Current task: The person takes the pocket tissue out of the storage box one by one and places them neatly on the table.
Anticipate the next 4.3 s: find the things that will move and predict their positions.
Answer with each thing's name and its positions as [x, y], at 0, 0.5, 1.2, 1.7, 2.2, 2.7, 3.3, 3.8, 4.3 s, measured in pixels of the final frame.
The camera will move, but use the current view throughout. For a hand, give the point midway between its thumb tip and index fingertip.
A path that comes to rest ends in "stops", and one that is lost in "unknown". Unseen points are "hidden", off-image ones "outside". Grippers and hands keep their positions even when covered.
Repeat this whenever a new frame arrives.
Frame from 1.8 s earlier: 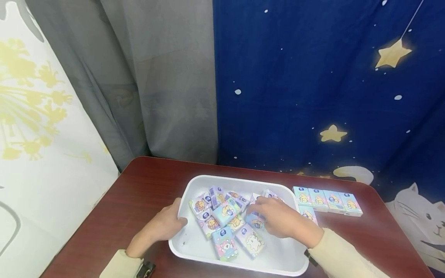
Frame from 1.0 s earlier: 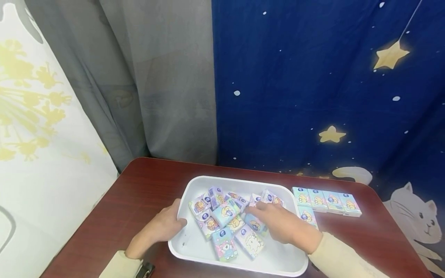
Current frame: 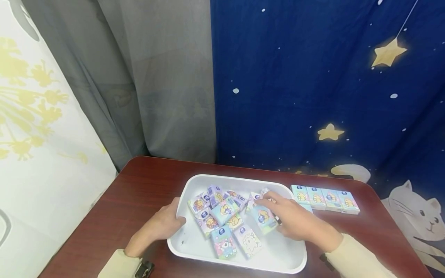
light blue tissue pack with round cartoon: [264, 219] [280, 205] [313, 207] [327, 215] [326, 218] [324, 218] [323, 217] stops
right hand: [264, 214] [279, 205] [311, 208] [326, 216] [323, 220] [322, 221] [322, 220] [314, 210] [271, 206]

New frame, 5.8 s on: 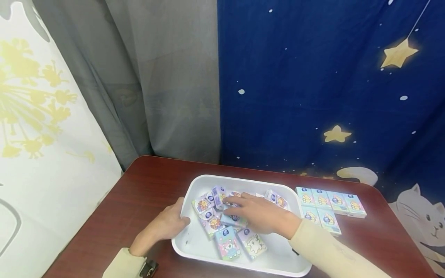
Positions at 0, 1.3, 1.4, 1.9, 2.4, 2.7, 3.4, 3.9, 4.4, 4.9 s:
light blue tissue pack with round cartoon: [233, 217] [253, 215] [256, 214] [269, 211] [285, 208] [296, 208] [324, 210] [342, 216] [350, 220] [349, 222]
right hand: [230, 217] [253, 217] [255, 216] [269, 209] [285, 208] [293, 209] [324, 212] [342, 220] [351, 223] [350, 225]

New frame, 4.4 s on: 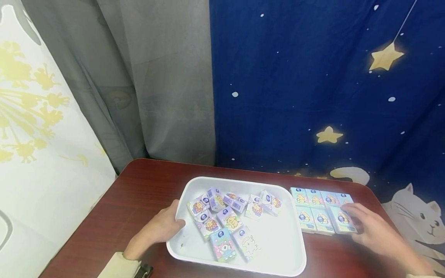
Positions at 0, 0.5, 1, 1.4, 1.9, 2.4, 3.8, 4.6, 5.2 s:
blue tissue pack with pink cartoon: [223, 245] [223, 245] [223, 245] [223, 245] [223, 245] [223, 245] [223, 246] [224, 245] [234, 227]
right hand: [343, 222] [343, 224] [340, 225] [340, 226] [331, 218] [289, 211] [222, 251] [222, 241] [235, 228]

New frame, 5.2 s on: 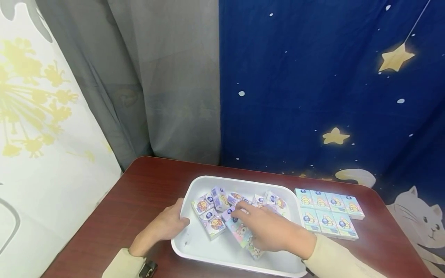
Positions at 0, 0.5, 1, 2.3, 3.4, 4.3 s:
blue tissue pack with pink cartoon: [238, 227] [260, 217] [281, 210] [341, 214] [363, 226] [363, 226]
right hand: [239, 228] [257, 217] [278, 210] [337, 216] [363, 228] [362, 228]

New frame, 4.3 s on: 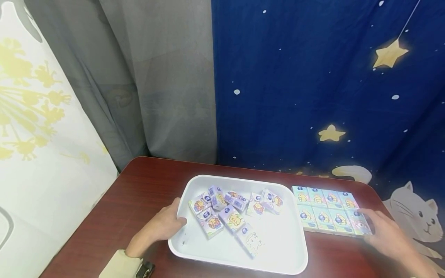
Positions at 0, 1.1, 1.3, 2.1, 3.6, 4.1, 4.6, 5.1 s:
purple tissue pack with white cartoon: [250, 240] [250, 240] [250, 240] [250, 240] [249, 241] [253, 238] [265, 227] [276, 223]

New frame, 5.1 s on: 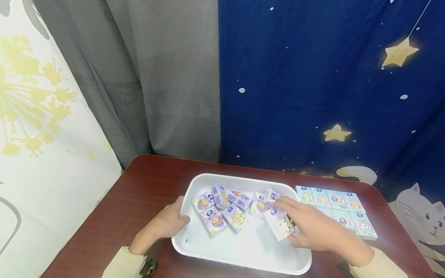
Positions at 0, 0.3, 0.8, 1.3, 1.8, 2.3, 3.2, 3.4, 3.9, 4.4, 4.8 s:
purple tissue pack with white cartoon: [280, 222] [291, 222] [310, 226] [324, 237] [321, 249] [319, 248] stops
right hand: [276, 222] [288, 222] [306, 229] [323, 240] [312, 252] [311, 250] [312, 245] [312, 246] [311, 229] [284, 207] [269, 201]

